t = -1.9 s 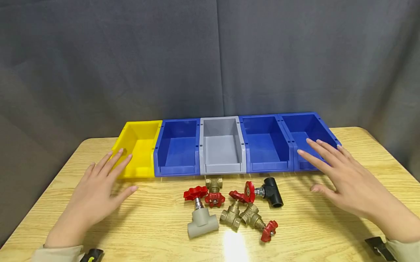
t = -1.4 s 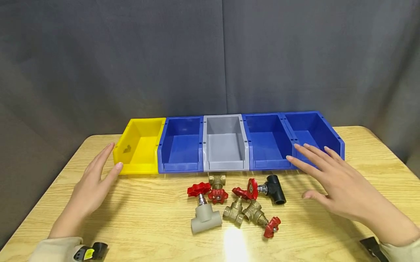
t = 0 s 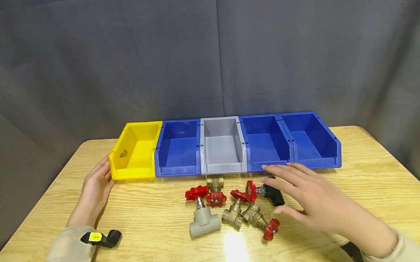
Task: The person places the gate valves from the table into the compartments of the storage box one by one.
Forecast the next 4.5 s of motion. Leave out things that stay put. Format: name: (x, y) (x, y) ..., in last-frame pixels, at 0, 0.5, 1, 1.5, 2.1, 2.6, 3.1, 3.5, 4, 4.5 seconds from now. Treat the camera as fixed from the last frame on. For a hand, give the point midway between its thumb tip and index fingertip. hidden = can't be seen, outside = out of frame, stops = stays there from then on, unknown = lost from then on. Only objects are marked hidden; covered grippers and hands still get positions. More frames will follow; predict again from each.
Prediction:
brass gate valve with red handwheel: (261, 222) (261, 222) (261, 222) (261, 222) (261, 226) (263, 227) (264, 228) (266, 228) (272, 212) (283, 199)
right hand: (262, 191) (253, 213) (248, 221) (248, 223) (252, 222) (251, 224) (252, 226) (251, 225) (261, 210) (271, 194)

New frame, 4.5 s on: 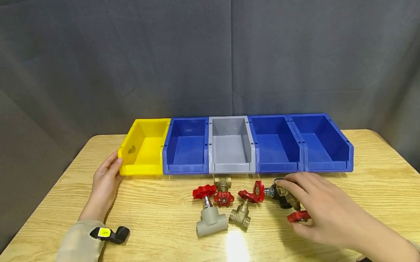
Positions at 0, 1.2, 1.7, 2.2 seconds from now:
brass gate valve with red handwheel: (293, 202) (321, 167) (325, 150) (326, 138)
right hand: (280, 196) (305, 165) (309, 150) (310, 140)

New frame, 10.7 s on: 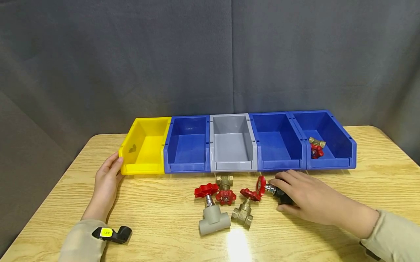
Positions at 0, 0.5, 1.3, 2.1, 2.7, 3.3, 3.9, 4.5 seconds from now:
black valve with red handwheel: (277, 191) (278, 191) (280, 192) (281, 192) (283, 189) (285, 175) (286, 159) (287, 147)
right hand: (269, 191) (272, 192) (274, 195) (276, 194) (276, 190) (278, 175) (278, 162) (279, 152)

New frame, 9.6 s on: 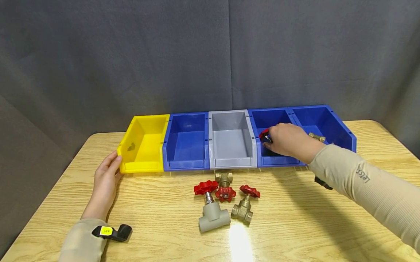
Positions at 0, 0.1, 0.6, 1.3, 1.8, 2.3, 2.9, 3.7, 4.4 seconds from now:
right hand: (267, 144) (267, 142) (269, 141) (268, 144) (265, 157) (256, 168) (247, 183) (237, 201) (236, 206)

